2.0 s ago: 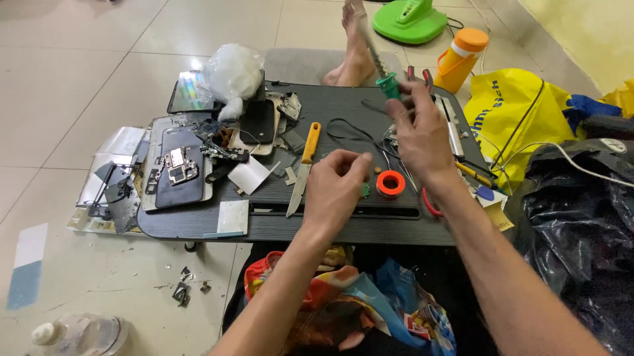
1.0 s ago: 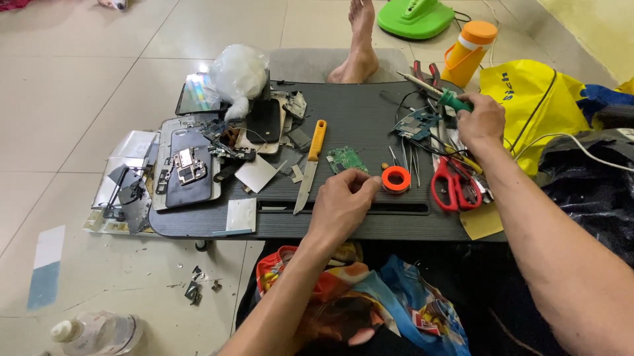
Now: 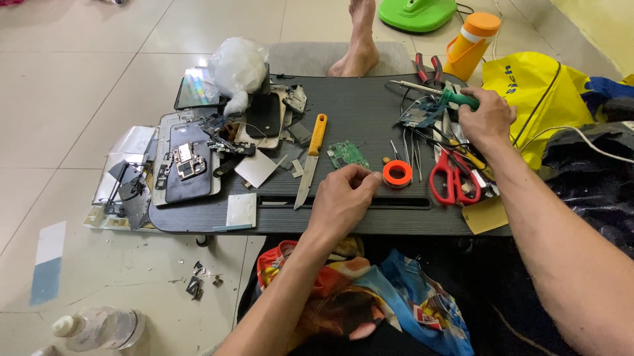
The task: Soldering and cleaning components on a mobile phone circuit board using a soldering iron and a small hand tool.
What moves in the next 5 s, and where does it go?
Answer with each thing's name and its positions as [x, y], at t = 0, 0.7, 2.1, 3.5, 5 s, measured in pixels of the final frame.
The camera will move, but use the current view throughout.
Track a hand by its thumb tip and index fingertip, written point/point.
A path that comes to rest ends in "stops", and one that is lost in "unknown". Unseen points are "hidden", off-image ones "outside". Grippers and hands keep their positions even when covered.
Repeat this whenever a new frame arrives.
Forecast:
green-handled soldering iron: [447, 96] [457, 90] [242, 119] [192, 127] [430, 94]
blue phone motherboard: [421, 112] [421, 112] [405, 118] [391, 96] [404, 97]
left hand: [377, 178]/[376, 184] [383, 178]/[377, 183] [269, 113]/[274, 120] [222, 124]/[232, 131] [425, 140]/[413, 142]
right hand: [464, 107]/[461, 90] [474, 106]/[473, 92] [401, 131]/[409, 116] [411, 96]/[406, 92] [466, 118]/[465, 106]

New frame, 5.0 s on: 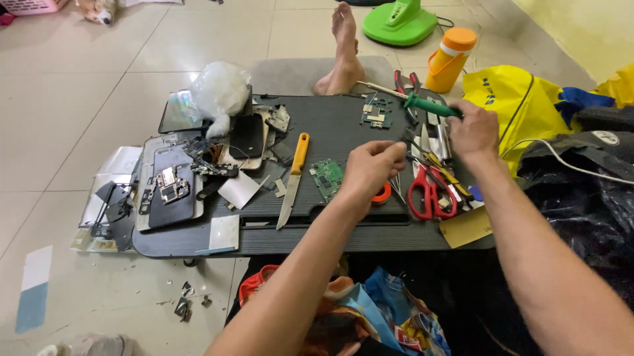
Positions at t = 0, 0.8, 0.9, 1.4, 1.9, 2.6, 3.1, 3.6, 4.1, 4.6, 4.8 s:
green-handled soldering iron: [412, 100] [421, 102] [421, 101] [422, 100] stops
left hand: [405, 147]/[394, 149] [397, 154]/[389, 154] [396, 155]/[389, 154] [393, 156]/[386, 156] [393, 156]/[386, 156] [394, 158]/[387, 158] [391, 156]/[388, 160] [361, 157]/[357, 153] [333, 180]/[334, 173] [318, 197]/[314, 185] [311, 193]/[313, 183]
right hand: [448, 123]/[447, 111] [454, 122]/[457, 104] [453, 121]/[457, 103] [455, 112]/[463, 100] [459, 118]/[460, 106] [461, 122]/[464, 108] [455, 124]/[462, 107] [433, 120]/[435, 103] [368, 175]/[374, 160] [390, 169]/[397, 161] [395, 169]/[396, 165]

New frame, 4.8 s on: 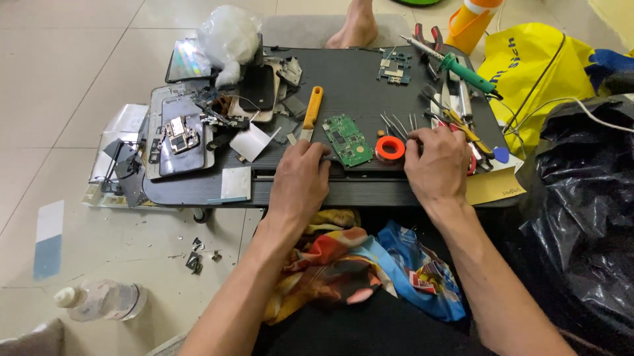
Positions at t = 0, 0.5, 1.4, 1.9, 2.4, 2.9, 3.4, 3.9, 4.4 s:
curved metal tweezers: [399, 125] [405, 118] [312, 123] [332, 141] [329, 140] [330, 142] stops
left hand: [326, 162]/[328, 153] [328, 154]/[328, 149] [308, 125]/[310, 117] [329, 139]/[323, 139] [329, 138]/[320, 139] stops
right hand: [410, 142]/[411, 138] [422, 127]/[419, 123] [342, 156]/[374, 141] [345, 155]/[370, 140] [348, 152]/[368, 134] [347, 150]/[367, 131] stops

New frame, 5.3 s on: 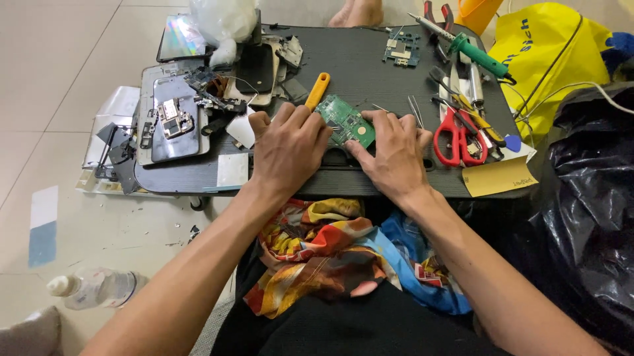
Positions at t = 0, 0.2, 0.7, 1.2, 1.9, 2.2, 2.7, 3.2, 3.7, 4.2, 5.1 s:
curved metal tweezers: [333, 128] [333, 128] [322, 121] [312, 115] [297, 120] [305, 112] [310, 112] [316, 116] [313, 115] [320, 120] [306, 117]
left hand: [330, 122]/[317, 128] [329, 121]/[317, 127] [326, 119]/[316, 123] [305, 119]/[320, 90] [330, 117]/[323, 111] [331, 107]/[322, 101] [338, 111]/[325, 111] [339, 112]/[336, 115] [334, 109]/[335, 111] [342, 119]/[336, 115] [330, 112]/[323, 114]

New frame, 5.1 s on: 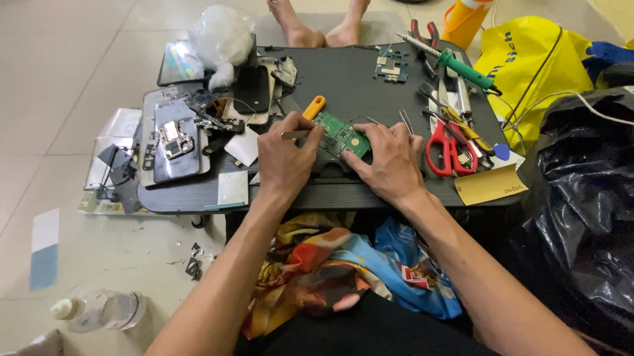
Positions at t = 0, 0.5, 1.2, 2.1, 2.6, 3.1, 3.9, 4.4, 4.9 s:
left hand: [321, 129]/[315, 131] [325, 128]/[318, 128] [319, 123]/[312, 125] [323, 134]/[315, 131] [314, 128]/[302, 130] stops

